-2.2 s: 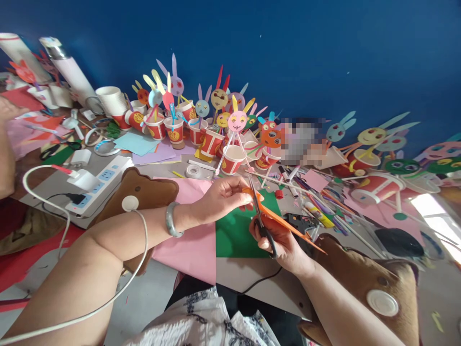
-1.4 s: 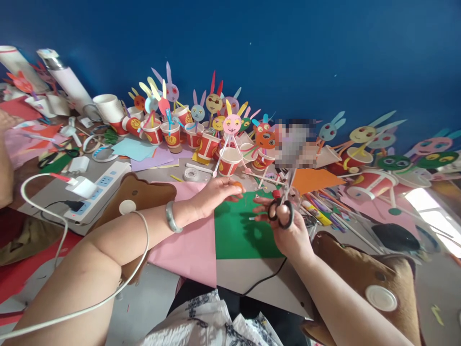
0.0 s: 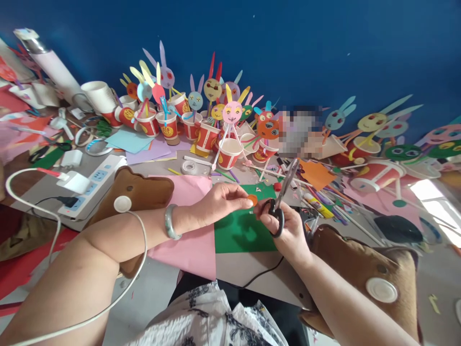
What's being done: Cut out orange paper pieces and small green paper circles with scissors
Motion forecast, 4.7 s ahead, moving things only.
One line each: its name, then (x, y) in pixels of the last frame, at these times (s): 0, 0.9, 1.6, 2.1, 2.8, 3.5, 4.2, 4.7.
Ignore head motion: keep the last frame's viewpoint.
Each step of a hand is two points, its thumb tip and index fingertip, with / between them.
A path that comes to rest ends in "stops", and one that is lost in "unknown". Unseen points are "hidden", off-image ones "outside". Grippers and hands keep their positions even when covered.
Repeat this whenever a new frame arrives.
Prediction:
black-handled scissors: (281, 197) (256, 210) stops
small orange paper piece: (253, 200) (250, 192) (250, 192) (250, 191) stops
left hand: (257, 203)/(249, 204) (251, 195)/(243, 195) stops
right hand: (259, 213)/(263, 217) (252, 235)/(249, 229) (250, 235)/(251, 231) (250, 235)/(252, 230) stops

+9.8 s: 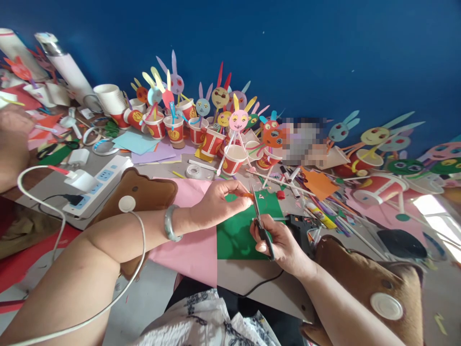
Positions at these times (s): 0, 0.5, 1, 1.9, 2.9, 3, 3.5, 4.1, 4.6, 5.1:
left hand: (251, 200)/(250, 201) (250, 198)/(250, 200) (246, 182)/(246, 197) (251, 198)/(250, 200) stops

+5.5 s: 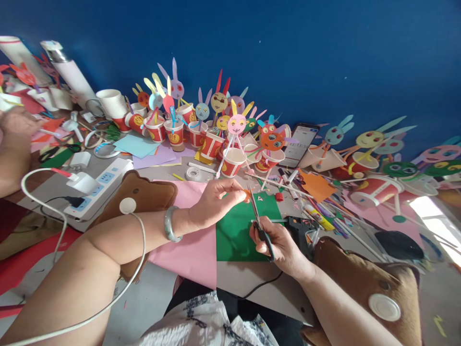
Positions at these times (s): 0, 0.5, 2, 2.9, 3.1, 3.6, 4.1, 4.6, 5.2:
left hand: (245, 192)/(243, 201) (250, 197)/(247, 200) (250, 201)/(248, 203) (253, 205)/(249, 208) (252, 204)/(248, 207) (251, 203)/(247, 206) (246, 190)/(244, 203) (250, 202)/(246, 204) (249, 200)/(244, 203)

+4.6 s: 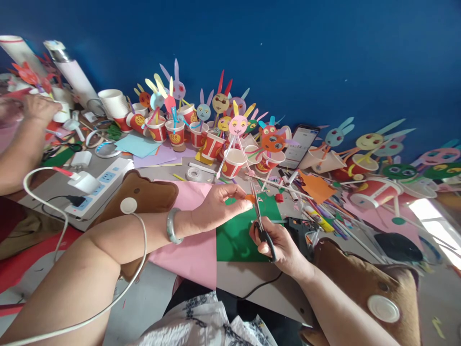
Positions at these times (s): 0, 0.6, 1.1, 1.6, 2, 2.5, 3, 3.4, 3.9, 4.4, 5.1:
left hand: (251, 203)/(247, 204) (249, 201)/(245, 203) (246, 192)/(245, 202) (251, 202)/(247, 204) (252, 203)/(248, 204) (250, 202)/(246, 204) (249, 200)/(244, 203) (250, 192)/(246, 201) (250, 202)/(248, 203) stops

